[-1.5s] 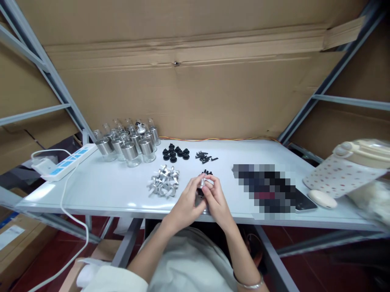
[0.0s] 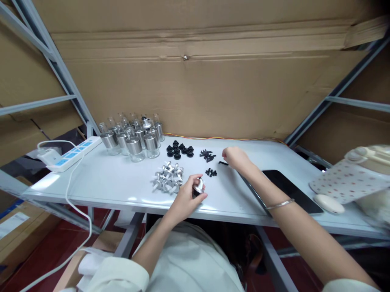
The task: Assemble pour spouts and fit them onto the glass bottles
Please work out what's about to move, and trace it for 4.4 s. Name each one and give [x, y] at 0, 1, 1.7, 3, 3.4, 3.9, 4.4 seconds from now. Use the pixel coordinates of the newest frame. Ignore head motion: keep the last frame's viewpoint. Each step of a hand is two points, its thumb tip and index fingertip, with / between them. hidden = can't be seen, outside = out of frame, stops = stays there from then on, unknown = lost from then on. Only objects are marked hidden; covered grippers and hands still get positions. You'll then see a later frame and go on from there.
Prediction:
black spout flap: [223, 163] [212, 179] [204, 180] [202, 179] [199, 177] stops
left hand: [205, 194]/[203, 178] [208, 199]/[201, 183] [209, 201]/[202, 181] [208, 197]/[200, 179] [206, 194]/[196, 177] [206, 194]/[193, 179] [208, 197]/[195, 182]
right hand: [228, 158]/[224, 158] [213, 179]/[214, 183] [208, 183]/[206, 187] [207, 185]/[203, 181] [206, 189]/[201, 177] [198, 195]/[198, 177] [197, 197]/[199, 182]

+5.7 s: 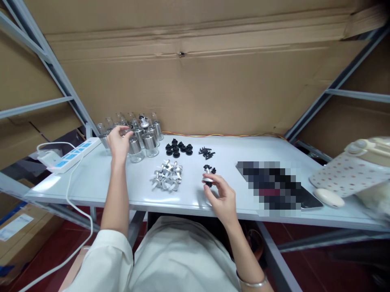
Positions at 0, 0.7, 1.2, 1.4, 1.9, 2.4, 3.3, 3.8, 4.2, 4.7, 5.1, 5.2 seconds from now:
silver pour spout with black base: [208, 178] [221, 177] [226, 160] [209, 154] [206, 157] [204, 159] [187, 136] [127, 118] [131, 124] stops
black spout flap: [207, 168] [224, 168] [241, 149] [219, 140] [212, 143] [206, 148] [184, 124] [125, 110] [128, 118] hidden hidden hidden
glass bottle with steel sleeve: [135, 147] [205, 184] [201, 180] [201, 178] [201, 182] [201, 185] [191, 164] [134, 141] stops
left hand: [133, 132]/[130, 129] [210, 167]/[208, 162] [212, 169]/[201, 152] [215, 171]/[197, 149] [210, 171]/[201, 150] [210, 170]/[200, 155] [198, 153]/[181, 138] [135, 126]/[125, 117] [137, 132]/[129, 125] [155, 131]/[159, 124] [179, 160]/[181, 161] [179, 160]/[179, 163]
right hand: [206, 186]/[205, 178] [217, 181]/[214, 174] [215, 178]/[227, 155] [203, 172]/[206, 150] [200, 166]/[201, 155] [200, 167]/[197, 165] [232, 171]/[239, 155] [209, 179]/[203, 175] [205, 178]/[199, 176] [196, 181]/[191, 181] [189, 187]/[185, 186] [189, 187]/[185, 186]

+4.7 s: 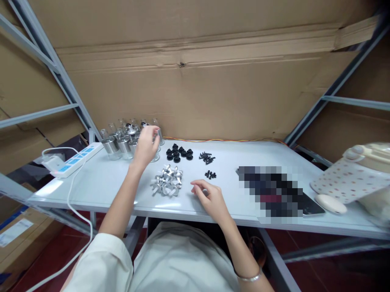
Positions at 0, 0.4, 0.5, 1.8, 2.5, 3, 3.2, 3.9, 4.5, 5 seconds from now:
silver pour spout: hidden hidden hidden [172, 163] [175, 155] [201, 184] [202, 188] stops
small black spout tip: hidden hidden hidden hidden hidden hidden hidden hidden [214, 182] [206, 180]
left hand: [156, 137]/[160, 130] [179, 164]/[181, 166] [180, 165]/[180, 168] [167, 163]/[173, 161] [176, 158]/[179, 156] [204, 189]/[207, 187] [207, 192]/[208, 187] [205, 195]/[206, 184] [203, 194]/[202, 182] [201, 194]/[205, 182]
right hand: [196, 186]/[191, 186] [189, 192]/[185, 191] [189, 192]/[185, 191] [191, 190]/[187, 191] [194, 186]/[190, 184] [203, 182]/[201, 180] [203, 182]/[207, 184] [222, 179]/[216, 170] [218, 185]/[214, 185] [209, 182]/[211, 172]

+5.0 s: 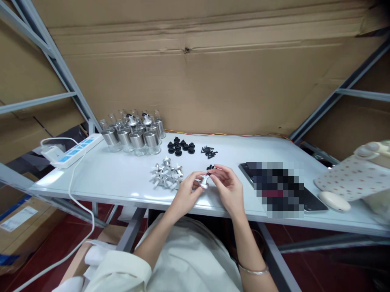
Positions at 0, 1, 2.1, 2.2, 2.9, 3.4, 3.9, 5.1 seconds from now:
right hand: [212, 176]/[214, 167] [222, 180]/[222, 172] [221, 175]/[213, 172] [218, 175]/[213, 171] [218, 172]/[216, 175] [218, 172]/[214, 173] [218, 179]/[218, 178] [209, 171]/[208, 167]

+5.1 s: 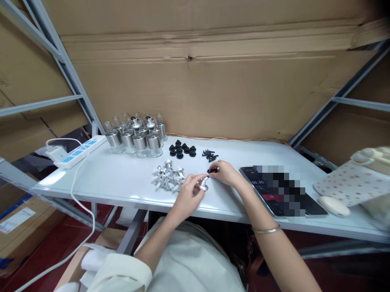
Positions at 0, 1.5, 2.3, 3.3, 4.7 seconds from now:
black spout flap: hidden [214, 158] [217, 155] hidden [210, 183]
left hand: [203, 189]/[209, 177] [203, 189]/[206, 178] [201, 191]/[201, 178] [198, 181]/[200, 182] [201, 186]/[197, 180]
right hand: [210, 174]/[209, 170] [221, 158]/[215, 158] [219, 155]/[217, 156] [201, 182]/[199, 185] [211, 179]/[208, 175]

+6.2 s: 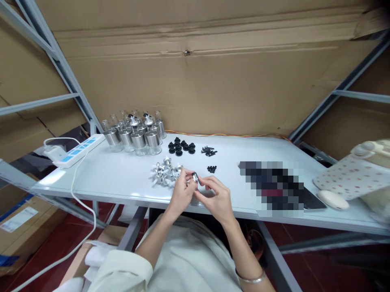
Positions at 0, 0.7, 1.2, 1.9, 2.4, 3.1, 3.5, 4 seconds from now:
silver pour spout: [192, 180] [201, 177] [212, 173] [213, 172] [218, 171] [216, 170] [224, 172] [222, 186]
black spout flap: [196, 175] [199, 167] [213, 165] [215, 164] [219, 163] [216, 163] [222, 165] [215, 180]
glass bottle with steel sleeve: [112, 137] [112, 137] [112, 137] [115, 135] [121, 134] [128, 150] stops
left hand: [195, 179]/[194, 176] [198, 176]/[197, 164] [135, 136]/[134, 126] [121, 128]/[116, 121] [115, 116]/[108, 108] [128, 139]/[124, 131] [168, 143]/[170, 136] [179, 151]/[182, 150]
right hand: [197, 188]/[195, 181] [201, 184]/[205, 172] [208, 177]/[216, 171] [212, 176]/[218, 170] [220, 175]/[216, 173] [217, 175]/[212, 173] [229, 176]/[221, 175] [232, 178]/[224, 188]

